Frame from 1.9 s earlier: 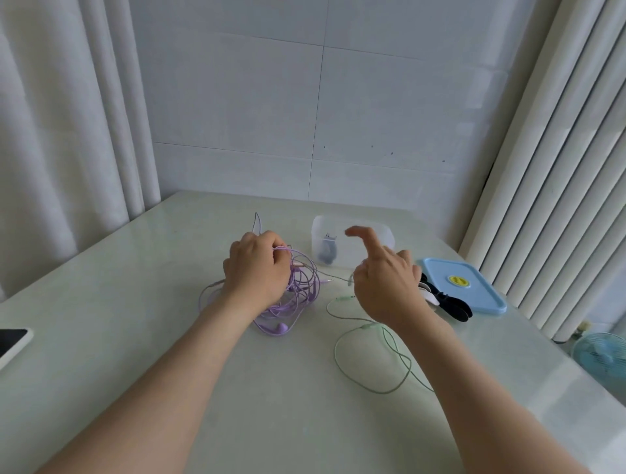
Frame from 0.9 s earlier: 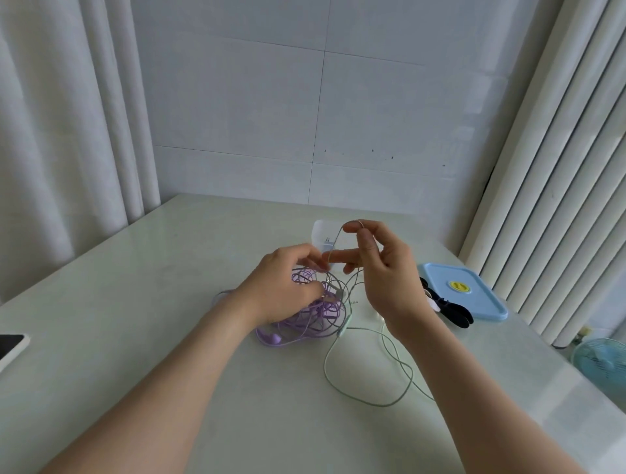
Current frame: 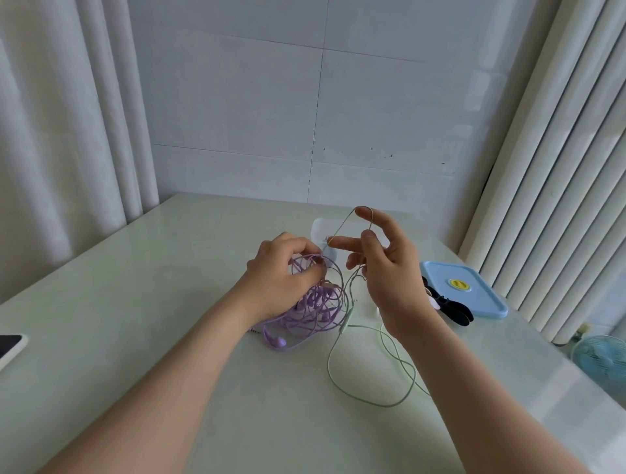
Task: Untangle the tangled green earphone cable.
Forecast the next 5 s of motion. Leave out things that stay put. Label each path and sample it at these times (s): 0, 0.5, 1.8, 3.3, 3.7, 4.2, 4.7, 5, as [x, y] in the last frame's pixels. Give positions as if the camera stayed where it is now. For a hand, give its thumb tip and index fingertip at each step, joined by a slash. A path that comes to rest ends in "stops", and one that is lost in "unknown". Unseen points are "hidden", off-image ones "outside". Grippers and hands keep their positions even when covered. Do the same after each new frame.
tangled purple earphones: [310, 306] [309, 301] [311, 311] [313, 308] [315, 303] [314, 300] [310, 285] [294, 284]
left hand: [328, 263]/[328, 261] [312, 254]/[321, 257] [321, 262]/[323, 259] [321, 267]/[323, 259] [300, 259]/[308, 276] [318, 243]/[295, 263] [298, 239]/[298, 263] [269, 237]/[276, 242]
right hand: [368, 231]/[356, 212] [332, 260]/[346, 214] [331, 264]/[326, 272] [315, 258]/[325, 258] [365, 227]/[344, 248] [373, 226]/[354, 218] [379, 230]/[357, 227] [371, 235]/[350, 238]

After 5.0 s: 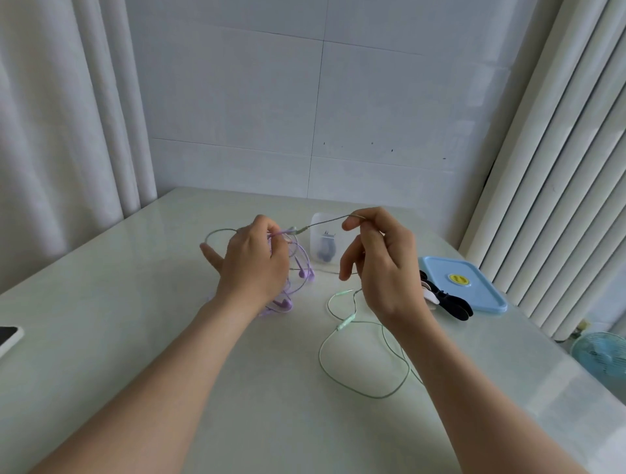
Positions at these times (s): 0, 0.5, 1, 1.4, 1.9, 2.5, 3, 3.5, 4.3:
green earphones: [354, 321] [355, 322] [355, 325] [353, 338] [359, 337] [365, 341] [366, 337] [307, 319] [315, 323]
tangled purple earphones: [291, 277] [269, 293] [236, 274] [231, 270] [201, 278] [222, 273] stops
left hand: [267, 231]/[274, 236] [270, 233]/[291, 259] [326, 269]/[317, 297] [290, 266]/[294, 277] [245, 289]/[246, 256] [317, 294]/[320, 290] [331, 294]/[330, 300] [276, 209]/[277, 216] [289, 254]/[312, 237]
right hand: [370, 228]/[348, 230] [386, 233]/[359, 223] [377, 241]/[361, 239] [359, 235]/[355, 246] [354, 247]/[339, 263] [359, 262]/[370, 285] [395, 223]/[379, 231] [324, 289]/[316, 305] [396, 293]/[392, 290]

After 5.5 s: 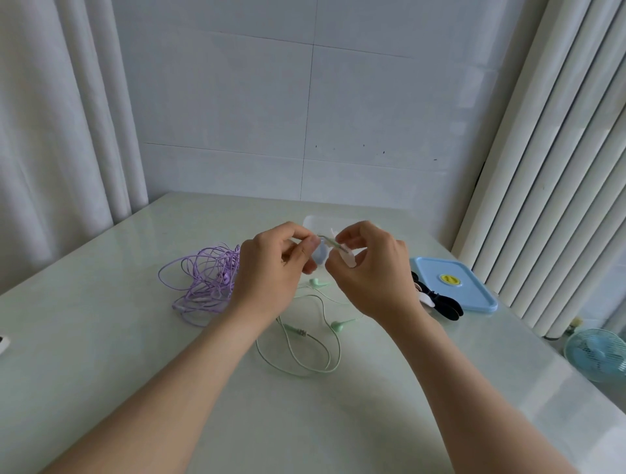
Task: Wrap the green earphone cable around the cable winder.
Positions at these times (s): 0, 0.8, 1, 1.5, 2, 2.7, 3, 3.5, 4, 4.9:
green earphones: [305, 327] [305, 328] [305, 330] [308, 330] [307, 331] [315, 328] [321, 327] stops
white cable winder: [335, 249] [318, 239] [327, 240] [324, 252] [309, 251] [320, 246] [321, 248] [328, 239] [337, 244] [309, 236]
left hand: [315, 235]/[313, 244] [323, 241]/[314, 230] [336, 253]/[328, 237] [354, 267]/[318, 250] [319, 233]/[300, 246] [332, 265]/[318, 243] [311, 255]/[316, 244] [316, 239]/[335, 253] [324, 235]/[341, 245] [302, 235]/[310, 234]
right hand: [334, 252]/[339, 242] [334, 236]/[329, 240] [345, 229]/[341, 232] [340, 238]/[332, 250] [313, 261]/[299, 258] [337, 248]/[318, 241] [347, 243]/[330, 239] [343, 237]/[328, 232] [342, 235]/[337, 231] [331, 257]/[327, 266]

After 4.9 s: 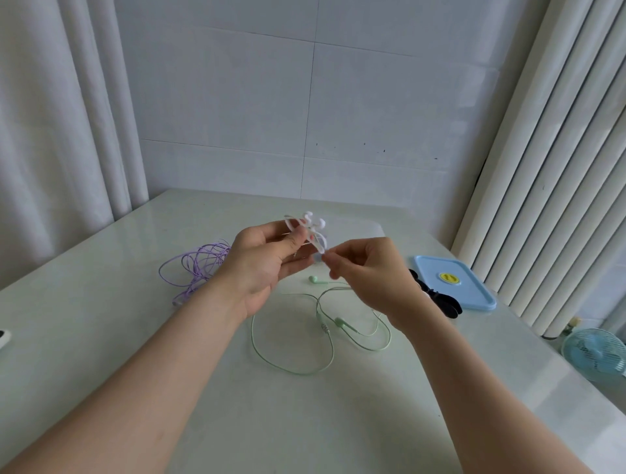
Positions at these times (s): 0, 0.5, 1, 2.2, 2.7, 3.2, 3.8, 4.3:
white cable winder: [309, 233] [302, 246] [329, 254] [343, 269] [335, 241] [309, 244] [327, 275] [345, 269]
left hand: [303, 232]/[310, 230] [302, 239]/[300, 240] [325, 254]/[328, 250] [334, 269]/[328, 249] [325, 245]/[327, 239] [302, 239]/[301, 242] [323, 269]/[326, 264] [334, 279]/[335, 263]
right hand: [332, 254]/[327, 263] [317, 268]/[316, 281] [352, 221]/[339, 232] [361, 228]/[348, 233] [352, 246]/[345, 249] [314, 286]/[314, 292] [353, 224]/[348, 236] [367, 244]/[360, 249]

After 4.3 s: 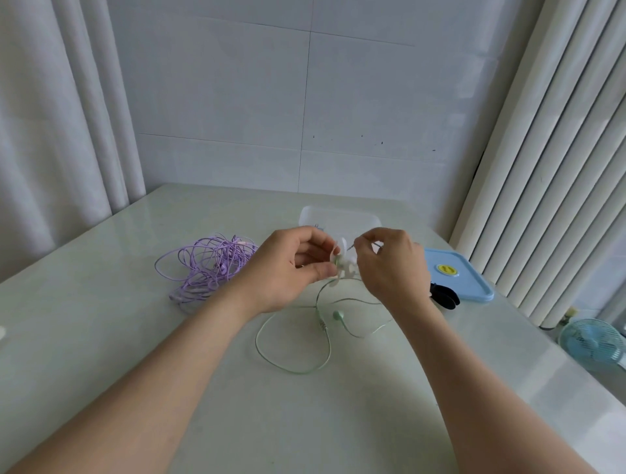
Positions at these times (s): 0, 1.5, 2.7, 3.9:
green earphones: [323, 315] [320, 317] [338, 316] [344, 347]
white cable winder: [342, 261] [317, 230] [327, 263] [306, 234]
left hand: [331, 272]/[332, 255] [311, 234]/[307, 223] [328, 260]/[332, 256] [304, 229]/[292, 228]
right hand: [365, 236]/[358, 241] [324, 260]/[312, 273] [345, 231]/[348, 251] [310, 269]/[297, 281]

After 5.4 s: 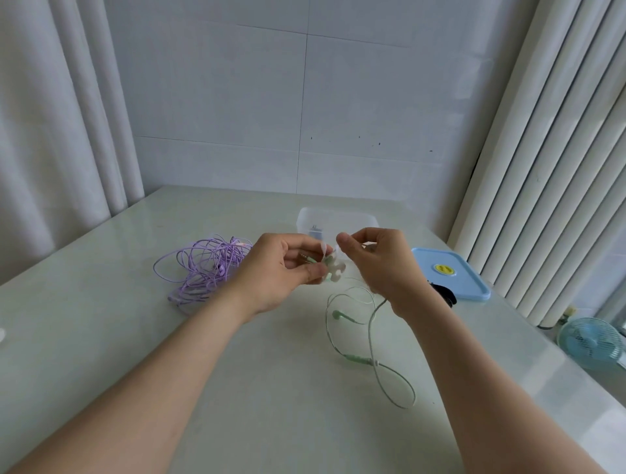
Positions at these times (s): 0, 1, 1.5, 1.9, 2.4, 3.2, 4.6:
green earphones: [357, 332] [357, 331] [347, 316] [350, 315] [347, 321] [346, 310] [350, 294]
white cable winder: [331, 263] [298, 247] [326, 256] [329, 253] [307, 236] [325, 261] [337, 254]
left hand: [323, 269]/[327, 251] [300, 246]/[294, 244] [319, 250]/[326, 249] [316, 259]/[322, 243] [297, 237]/[295, 233] [317, 269]/[316, 254] [324, 265]/[326, 247]
right hand: [342, 233]/[345, 252] [323, 246]/[313, 265] [343, 224]/[336, 235] [345, 236]/[339, 245] [309, 275]/[307, 285] [337, 231]/[331, 236] [358, 242]/[354, 260]

